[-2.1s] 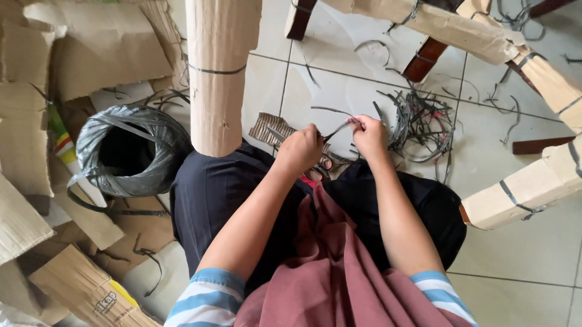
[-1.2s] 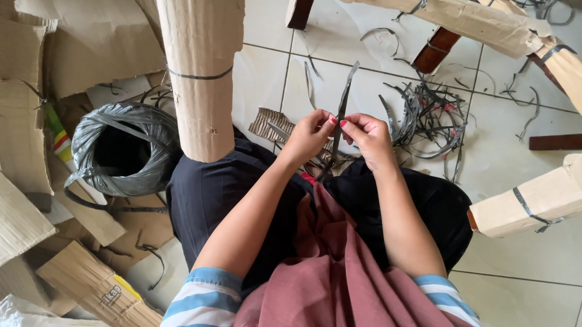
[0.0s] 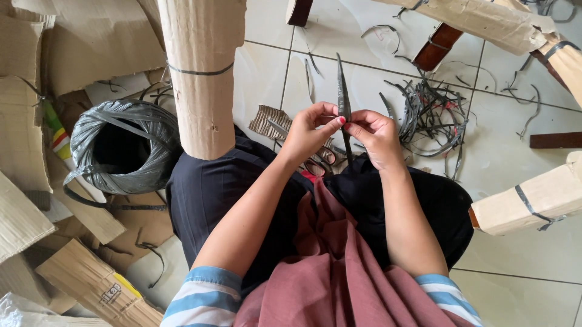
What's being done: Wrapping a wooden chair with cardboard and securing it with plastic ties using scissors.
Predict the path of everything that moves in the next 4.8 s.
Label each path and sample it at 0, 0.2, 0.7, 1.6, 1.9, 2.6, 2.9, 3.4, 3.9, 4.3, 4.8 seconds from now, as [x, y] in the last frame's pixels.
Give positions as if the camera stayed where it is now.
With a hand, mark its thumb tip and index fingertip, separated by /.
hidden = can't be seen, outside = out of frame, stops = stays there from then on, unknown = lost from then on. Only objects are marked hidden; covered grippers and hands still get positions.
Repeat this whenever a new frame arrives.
wide gray-black plastic tie strip: [345, 117] [344, 119] [344, 122] [345, 119] [325, 108] [322, 104] [296, 107] [314, 106] [329, 107] [335, 109] [336, 111]
thin gray plastic tie strand: hidden hidden hidden hidden [365, 115] [383, 111] [367, 112] [334, 111] stops
left hand: [342, 120]/[340, 113] [342, 119]/[340, 114] [341, 123]/[342, 119] [346, 120]/[345, 118] [334, 106]/[330, 108] [328, 98]/[344, 112] [292, 80]/[304, 97] [314, 100]/[335, 97] [329, 109]/[334, 86] [335, 114]/[340, 90] [334, 111]/[340, 125]
right hand: [343, 124]/[345, 118] [344, 123]/[347, 118] [352, 119]/[353, 117] [352, 120]/[351, 121] [358, 115]/[357, 114] [360, 111]/[358, 123] [364, 118]/[359, 127] [352, 104]/[369, 83] [331, 109]/[334, 104] [341, 105]/[339, 105] [345, 108]/[343, 111]

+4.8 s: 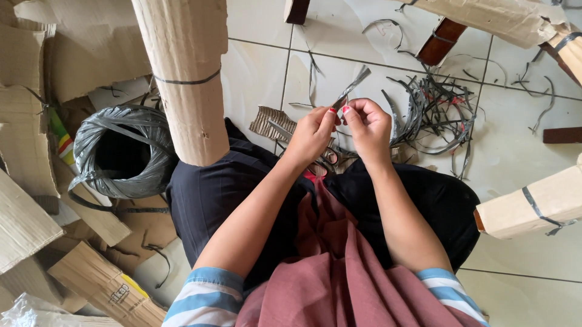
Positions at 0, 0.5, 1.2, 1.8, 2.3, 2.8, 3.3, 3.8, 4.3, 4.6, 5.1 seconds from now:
wide gray-black plastic tie strip: [336, 111] [345, 117] [346, 119] [343, 115] [343, 117] [344, 114] [327, 155] [327, 124] [330, 116] [338, 116] [336, 123]
thin gray plastic tie strand: hidden hidden hidden hidden hidden hidden [364, 113] [345, 95] stops
left hand: [334, 111]/[341, 125] [343, 118]/[342, 112] [340, 121]/[342, 111] [348, 120]/[340, 111] [342, 116]/[337, 119] [340, 118]/[338, 111] [330, 163]/[326, 169] [327, 131]/[322, 134] [331, 118]/[335, 123] [335, 115]/[334, 110] [332, 119]/[331, 118]
right hand: [345, 108]/[343, 111] [352, 107]/[351, 110] [351, 116]/[350, 110] [346, 116]/[344, 108] [348, 121]/[346, 113] [351, 117]/[352, 118] [366, 108]/[362, 109] [366, 96]/[377, 86] [335, 114]/[338, 112] [341, 116]/[342, 118] [340, 118]/[340, 114]

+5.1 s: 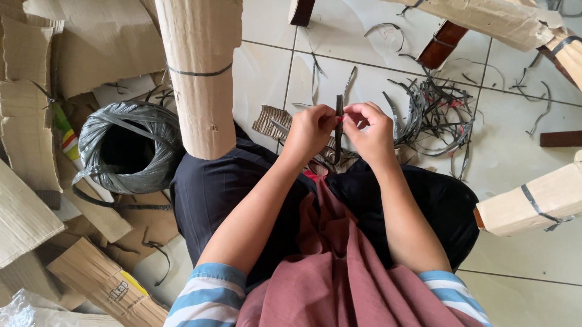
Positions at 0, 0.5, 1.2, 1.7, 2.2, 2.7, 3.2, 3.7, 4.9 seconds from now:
wide gray-black plastic tie strip: [339, 123] [340, 123] [335, 152] [327, 132] [332, 119] [339, 131] [340, 126] stops
thin gray plastic tie strand: hidden hidden [367, 107] [358, 95] stops
left hand: [335, 119]/[334, 117] [336, 120]/[336, 119] [339, 160]/[336, 168] [332, 135]/[331, 137] [333, 114]/[345, 126] [344, 128]/[344, 120] [339, 121]/[342, 101] [339, 121]/[341, 102] [339, 118]/[343, 116]
right hand: [343, 118]/[343, 114] [344, 120]/[345, 117] [373, 101]/[371, 101] [369, 100]/[373, 92] [340, 116]/[337, 113] [350, 110]/[349, 112] [350, 115]/[349, 112] [348, 116]/[347, 114] [343, 119]/[345, 119]

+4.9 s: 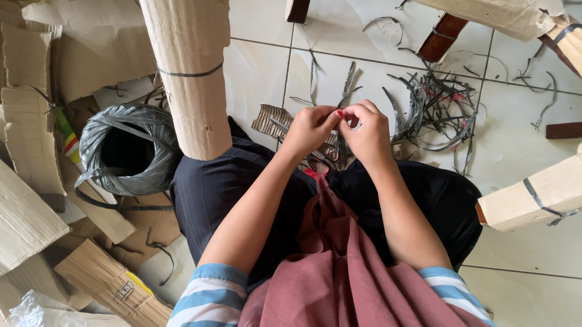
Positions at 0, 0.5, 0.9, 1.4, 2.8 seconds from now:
wide gray-black plastic tie strip: [340, 123] [341, 123] [340, 116] [337, 146] [360, 18]
thin gray plastic tie strand: hidden hidden hidden [369, 103] [384, 109]
left hand: [336, 116]/[340, 114] [335, 116]/[337, 115] [333, 117]/[334, 113] [349, 151]/[341, 159] [350, 52]/[361, 49]
right hand: [341, 117]/[342, 117] [343, 116]/[345, 112] [345, 118]/[345, 117] [374, 99]/[376, 103] [360, 5]/[363, 10]

